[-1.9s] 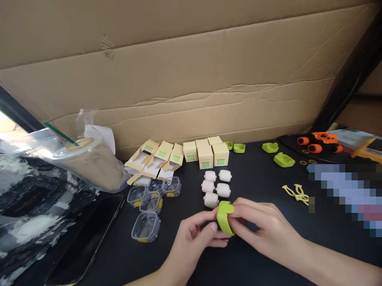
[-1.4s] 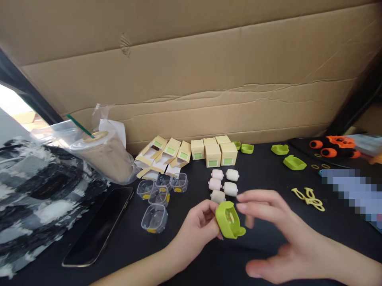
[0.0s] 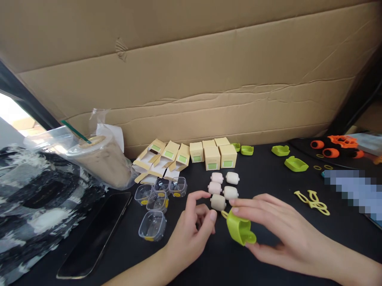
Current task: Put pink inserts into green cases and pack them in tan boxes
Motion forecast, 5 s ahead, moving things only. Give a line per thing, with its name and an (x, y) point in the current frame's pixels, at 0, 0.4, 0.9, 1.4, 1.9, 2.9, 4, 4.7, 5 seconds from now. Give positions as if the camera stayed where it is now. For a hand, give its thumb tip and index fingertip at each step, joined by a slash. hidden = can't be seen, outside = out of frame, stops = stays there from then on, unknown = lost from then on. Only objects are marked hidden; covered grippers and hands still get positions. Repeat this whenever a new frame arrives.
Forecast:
green plastic case lid: (240, 228) (236, 230) (227, 234) (227, 227) (224, 234) (226, 247) (231, 251) (229, 247) (230, 247)
yellow plastic loop: (225, 214) (225, 222) (225, 231) hidden hidden hidden hidden hidden hidden
white roller insert: (231, 193) (231, 193) (230, 194) (241, 206) (233, 233) (233, 242) (239, 248) stops
left hand: (216, 211)/(214, 201) (228, 218)/(237, 212) (215, 220)/(231, 221) (219, 221)/(239, 222) (223, 224)/(242, 227) (218, 230)/(249, 250) (232, 239)/(237, 241) (231, 230)/(235, 240) (233, 232)/(235, 242)
right hand: (252, 229)/(233, 215) (254, 232)/(227, 214) (240, 202)/(228, 188) (246, 212)/(236, 194) (240, 242)/(223, 223) (242, 250)/(222, 232) (239, 251)/(226, 245) (240, 250)/(230, 252) (241, 250)/(224, 249)

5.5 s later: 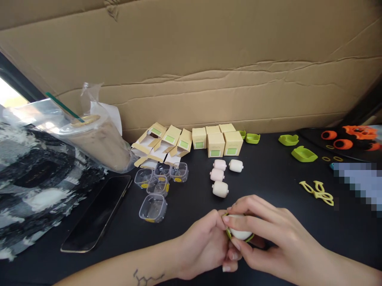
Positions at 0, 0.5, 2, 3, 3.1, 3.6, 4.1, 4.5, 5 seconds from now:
green plastic case lid: (234, 230) (226, 215) (262, 183) (243, 215) (243, 215) (241, 213) (240, 216) (258, 184) (254, 179)
yellow plastic loop: hidden hidden (278, 183) (246, 207) (244, 207) (242, 205) (241, 211) (260, 178) (256, 173)
white roller insert: (240, 229) (227, 219) (250, 184) hidden hidden hidden hidden hidden hidden
clear plastic cup: (153, 208) (153, 208) (172, 230) (234, 226) (234, 226) (233, 224) (233, 226) (253, 192) (250, 187)
left hand: (233, 220)/(241, 230) (239, 220)/(230, 214) (169, 242)/(174, 244) (230, 232)/(226, 212) (231, 232)/(226, 211) (230, 230)/(228, 212) (233, 238)/(228, 211) (193, 153)/(196, 148) (155, 131)/(150, 127)
right hand: (240, 233)/(225, 231) (245, 222)/(233, 210) (257, 197)/(249, 171) (249, 227)/(231, 204) (248, 228)/(230, 206) (244, 229)/(229, 203) (250, 228)/(230, 208) (265, 190)/(252, 181) (259, 185)/(250, 176)

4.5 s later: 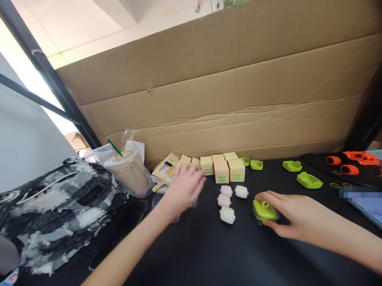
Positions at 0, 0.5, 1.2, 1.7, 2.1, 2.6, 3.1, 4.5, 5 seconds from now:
green plastic case lid: (264, 210) (261, 205) (258, 204) stops
yellow plastic loop: (266, 204) (261, 199) stops
clear plastic cup: (261, 218) (258, 213) (254, 213) stops
tan box with green label: (167, 166) (168, 162) (190, 159) (222, 204) (225, 204) (227, 199) (227, 199) (242, 214) (242, 215)
left hand: (202, 179)/(204, 174) (171, 160)/(168, 156) (186, 166)/(174, 154) (218, 218)/(209, 183) (226, 232)/(206, 180) (226, 219)/(217, 185) (231, 227)/(214, 187) (243, 261)/(228, 204) (247, 272)/(230, 210)
right hand: (273, 217)/(258, 207) (266, 211)/(257, 202) (263, 210)/(256, 192) (255, 249)/(239, 241) (260, 252)/(245, 234) (256, 248)/(243, 235) (262, 239)/(251, 244) (264, 246)/(260, 255) (268, 258)/(256, 262)

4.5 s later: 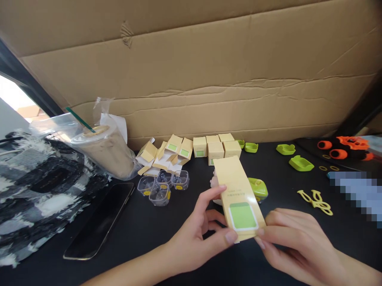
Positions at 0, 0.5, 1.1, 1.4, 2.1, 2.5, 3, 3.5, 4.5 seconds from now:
green plastic case lid: (258, 188) (258, 188) (255, 186) (257, 185) (257, 216) (255, 221) (248, 222) (250, 231) hidden
yellow plastic loop: (258, 183) (258, 183) (257, 182) (260, 181) (270, 211) (262, 214) (249, 214) (248, 227) hidden
clear plastic cup: (258, 199) (258, 199) (250, 192) (249, 188) (241, 221) (239, 226) (241, 234) hidden hidden
tan box with green label: (240, 200) (239, 201) (244, 238) (248, 232) (242, 240) (243, 241) (246, 235) (249, 235) (248, 231)
left hand: (238, 250)/(224, 190) (243, 261)/(227, 196) (231, 271)/(232, 215) (238, 261)/(224, 214) (243, 259)/(229, 213) (242, 258)/(231, 212) (239, 254)/(236, 211) (240, 259)/(244, 211) (242, 262)/(243, 223)
right hand: (259, 230)/(255, 240) (262, 242)/(250, 247) (251, 192)/(249, 179) (252, 193)/(250, 177) (253, 234)/(247, 195) (253, 240)/(240, 207) (250, 238)/(238, 216) (254, 247)/(240, 222) (251, 217)/(240, 212)

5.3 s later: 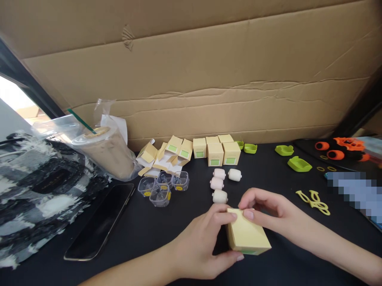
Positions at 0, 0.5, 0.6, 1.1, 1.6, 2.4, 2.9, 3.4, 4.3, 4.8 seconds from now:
tan box with green label: (248, 233) (218, 187) (202, 163) (199, 162) (198, 158) stops
clear plastic cup: (181, 181) (181, 181) (181, 181) (181, 181) (181, 181) (182, 180) (192, 187) stops
green plastic case lid: (300, 164) (300, 164) (300, 164) (300, 164) (300, 164) (300, 164) (297, 164) (249, 187) (240, 228) (233, 209)
yellow plastic loop: hidden hidden hidden hidden hidden hidden hidden hidden (291, 186) (243, 210)
left hand: (239, 261)/(241, 218) (210, 201)/(209, 177) (196, 175)/(195, 155) (201, 159)/(199, 153) (200, 157)/(197, 150) (182, 188)/(184, 188) (193, 196)/(197, 193) (245, 246)/(242, 199) (239, 229)/(239, 213) (234, 227)/(229, 195)
right hand: (241, 209)/(240, 213) (255, 194)/(244, 188) (254, 193)/(243, 186) (245, 212)/(231, 200) (246, 214)/(230, 200) (242, 220)/(229, 214) (291, 158)/(297, 157) (253, 182)/(254, 192) (282, 190)/(293, 189) (242, 212)/(243, 215)

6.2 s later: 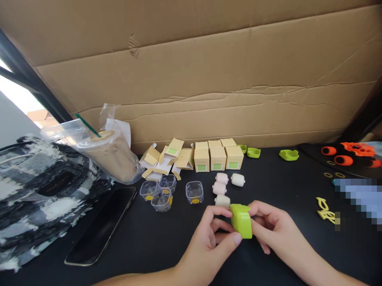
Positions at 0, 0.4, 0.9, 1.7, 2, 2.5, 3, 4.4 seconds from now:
green plastic case lid: (241, 221) (242, 226) (246, 229) (243, 239) (255, 243) (260, 261) (264, 230) (239, 236)
yellow plastic loop: hidden hidden (237, 229) (244, 236) (233, 233) (232, 247) (241, 220) hidden
white roller insert: (223, 202) (223, 202) (223, 202) (223, 202) (223, 202) (223, 202) (223, 202) (245, 221)
left hand: (242, 237)/(231, 220) (246, 244)/(230, 225) (245, 244)/(234, 231) (241, 246)/(231, 242) (247, 242)/(235, 243) (231, 262)/(233, 264) (234, 230)/(235, 215) (229, 229)/(245, 223)
right hand: (237, 221)/(247, 224) (235, 227)/(239, 227) (236, 226)/(239, 230) (248, 260)/(235, 212) (250, 262)/(237, 225) outside/(238, 240) (260, 246)/(250, 209) (256, 228)/(245, 212)

